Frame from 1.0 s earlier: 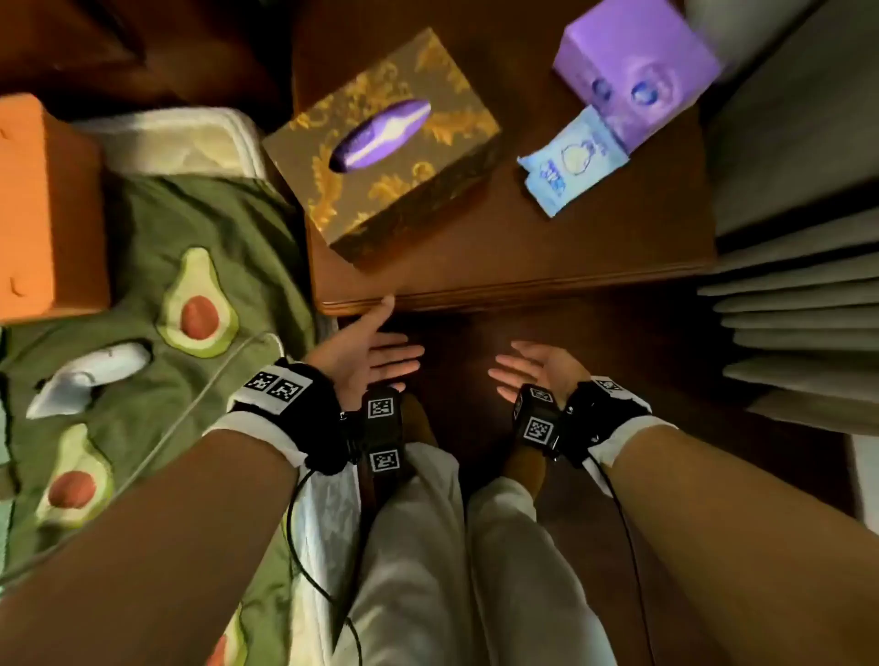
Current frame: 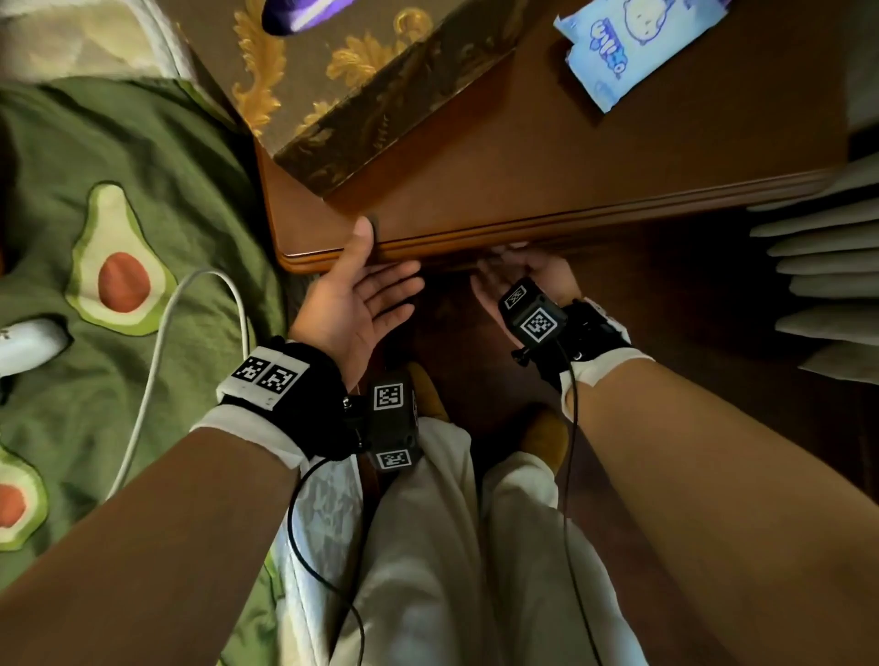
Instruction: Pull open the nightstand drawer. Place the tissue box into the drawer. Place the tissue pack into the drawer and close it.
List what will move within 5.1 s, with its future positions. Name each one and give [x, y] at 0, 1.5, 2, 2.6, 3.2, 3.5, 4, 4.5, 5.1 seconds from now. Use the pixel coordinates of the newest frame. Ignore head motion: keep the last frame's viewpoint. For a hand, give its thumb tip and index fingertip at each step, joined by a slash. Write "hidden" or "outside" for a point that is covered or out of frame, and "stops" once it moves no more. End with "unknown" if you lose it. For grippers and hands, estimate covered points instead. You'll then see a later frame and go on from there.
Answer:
brown and gold tissue box: [350, 55] [373, 51] [484, 258] [515, 319] [496, 291] [487, 301] [507, 302] stops
purple tissue pack: outside outside outside outside outside outside outside outside [876, 147]
light blue wipes packet: [639, 38] [639, 38] [639, 38] [639, 38] [639, 38] [639, 38] [639, 38] [639, 38] [661, 36]
left hand: [363, 227]/[396, 251] outside/[240, 68] [432, 233]/[360, 204] [481, 291]/[431, 317] [432, 298]/[411, 299] [428, 318]/[415, 323] outside outside [654, 87]/[619, 39]
right hand: [500, 258]/[500, 249] outside [594, 256]/[609, 268] [615, 267]/[603, 317] [568, 304]/[563, 274] [554, 310]/[557, 289] outside outside outside

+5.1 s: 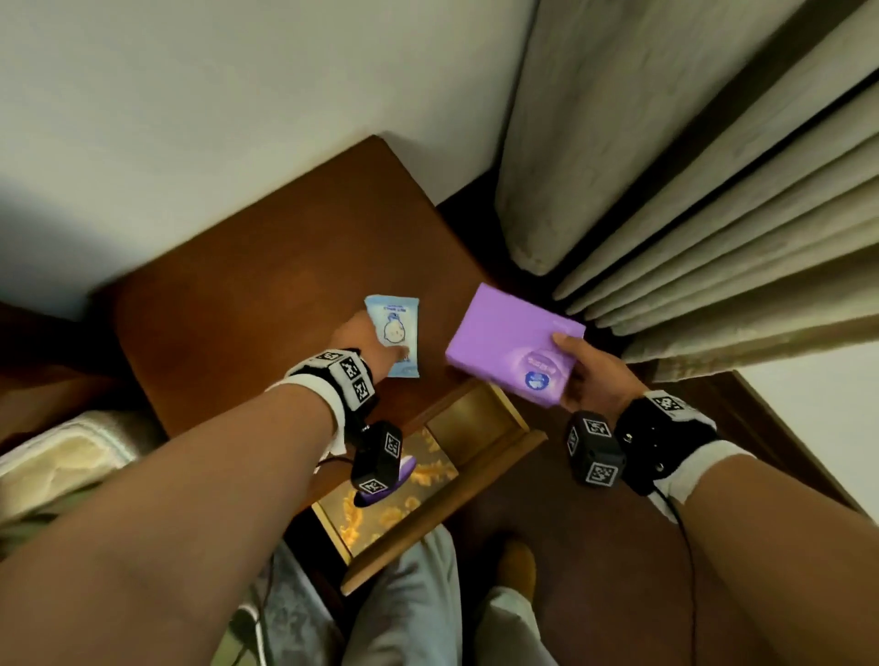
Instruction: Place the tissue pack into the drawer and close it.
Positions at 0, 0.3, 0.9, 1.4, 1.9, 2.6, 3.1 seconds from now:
wooden nightstand drawer: [426, 481] [426, 481] [426, 481] [426, 481] [426, 481] [414, 456] [396, 439]
purple tissue pack: [515, 343] [522, 449] [477, 408] [461, 399] [461, 399] hidden hidden
light blue wipes packet: [394, 334] [433, 406] [442, 466] [463, 459] [472, 435] [472, 435] hidden
left hand: [407, 350]/[380, 328] [431, 416]/[420, 401] [427, 467]/[433, 461] [448, 462]/[453, 449] [447, 479]/[440, 482] [442, 506]/[423, 487] [384, 495]/[378, 446]
right hand: [549, 337]/[546, 346] [553, 432]/[565, 446] [492, 415]/[499, 406] [475, 439]/[479, 432] [504, 434]/[503, 422] [488, 454]/[476, 435] [465, 436]/[462, 392]

